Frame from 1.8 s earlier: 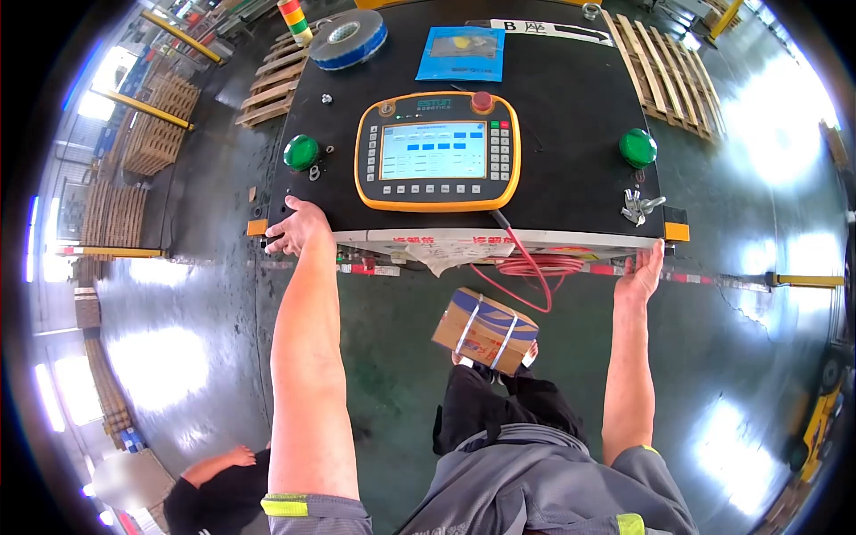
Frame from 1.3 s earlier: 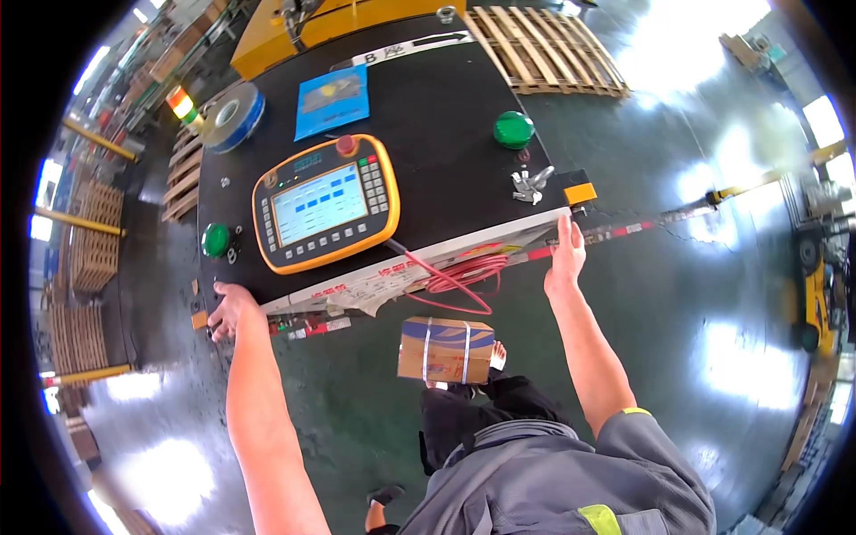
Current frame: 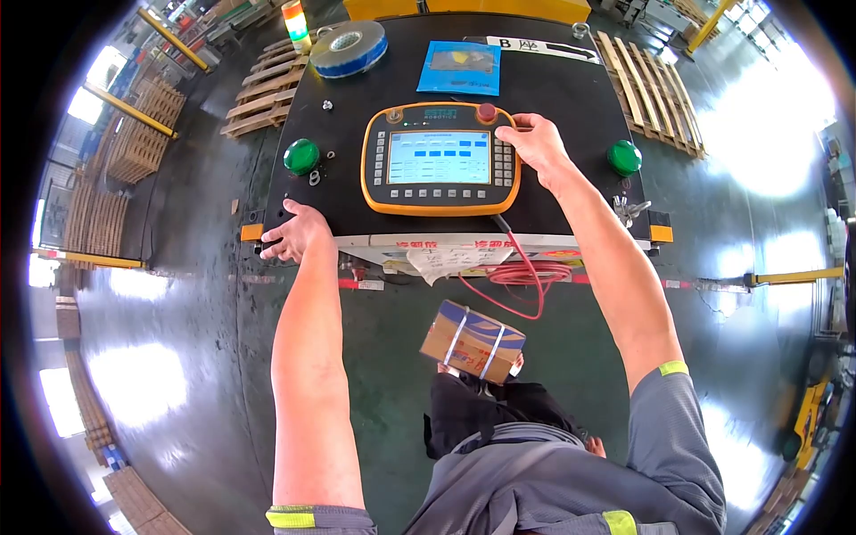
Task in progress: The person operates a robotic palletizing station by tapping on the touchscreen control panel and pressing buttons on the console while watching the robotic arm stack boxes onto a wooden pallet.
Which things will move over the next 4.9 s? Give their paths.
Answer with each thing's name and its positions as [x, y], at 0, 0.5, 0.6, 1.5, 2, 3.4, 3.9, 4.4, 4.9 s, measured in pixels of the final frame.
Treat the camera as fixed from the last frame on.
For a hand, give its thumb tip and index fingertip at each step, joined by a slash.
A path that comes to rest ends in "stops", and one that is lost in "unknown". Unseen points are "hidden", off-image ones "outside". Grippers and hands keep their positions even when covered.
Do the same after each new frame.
right hand: [496, 133]/[510, 122] [563, 194]/[567, 183] [563, 194]/[566, 182] [560, 191]/[564, 181] [560, 191]/[565, 181] [563, 193]/[569, 185] stops

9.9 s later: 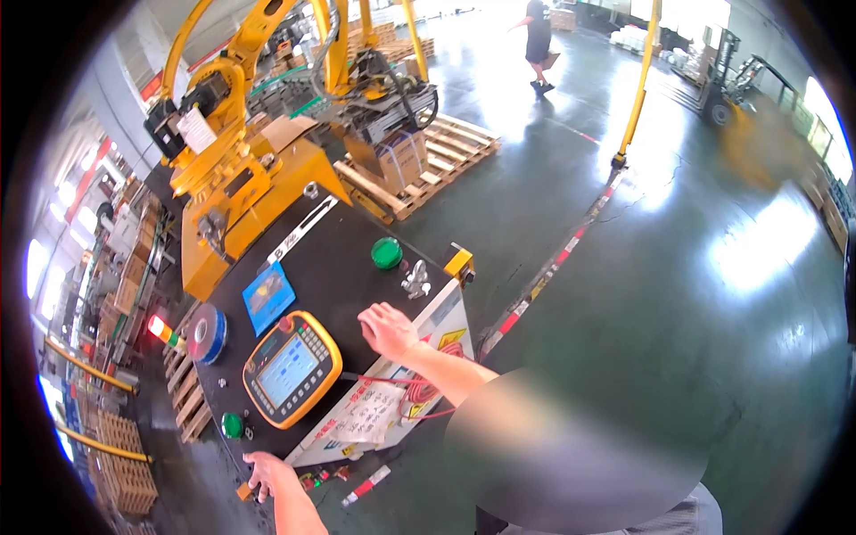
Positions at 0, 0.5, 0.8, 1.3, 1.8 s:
left hand: [244, 459]/[250, 492] [243, 458]/[250, 490] [243, 457]/[251, 490] [277, 483]/[274, 501] [529, 413]/[524, 421]
right hand: [364, 325]/[364, 319] [364, 325]/[363, 319] [364, 324]/[362, 319] [607, 319]/[604, 312] [813, 153]/[808, 117]

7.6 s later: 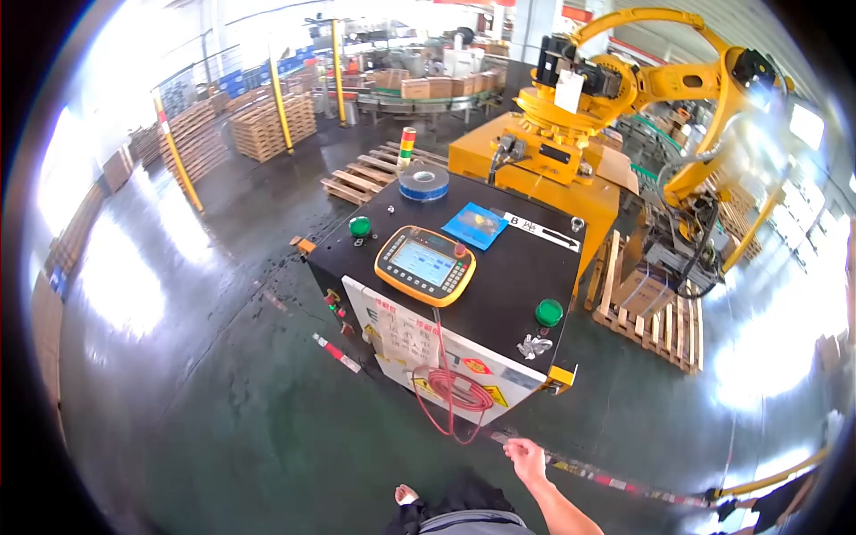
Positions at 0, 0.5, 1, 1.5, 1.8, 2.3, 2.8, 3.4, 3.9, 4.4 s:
left hand: [331, 524]/[342, 533] [270, 336]/[266, 331] [351, 236]/[351, 212] [350, 231]/[345, 219] stops
right hand: [505, 444]/[503, 440] [461, 309]/[462, 302] [409, 239]/[409, 234] [436, 256]/[432, 249] [411, 240]/[409, 237] [445, 258]/[442, 253] [450, 258]/[448, 255] [449, 261]/[448, 257] [436, 263]/[433, 260] [468, 273]/[473, 266]

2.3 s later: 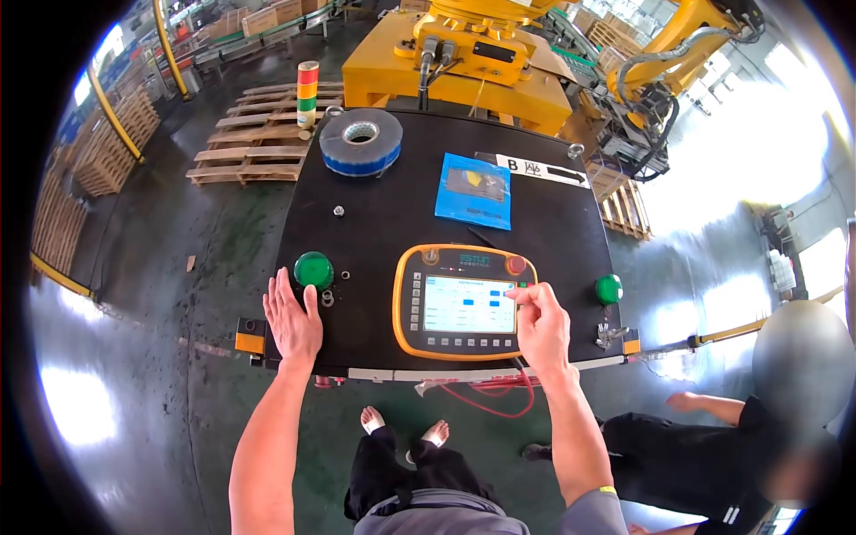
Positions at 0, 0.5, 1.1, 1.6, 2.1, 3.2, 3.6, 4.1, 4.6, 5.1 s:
right hand: [526, 303]/[522, 298] [526, 295]/[524, 293] [520, 297]/[519, 293] [513, 314]/[509, 314] [550, 302]/[552, 290] [558, 305]/[562, 300] [565, 319]/[566, 315] [568, 328]/[572, 325] stops

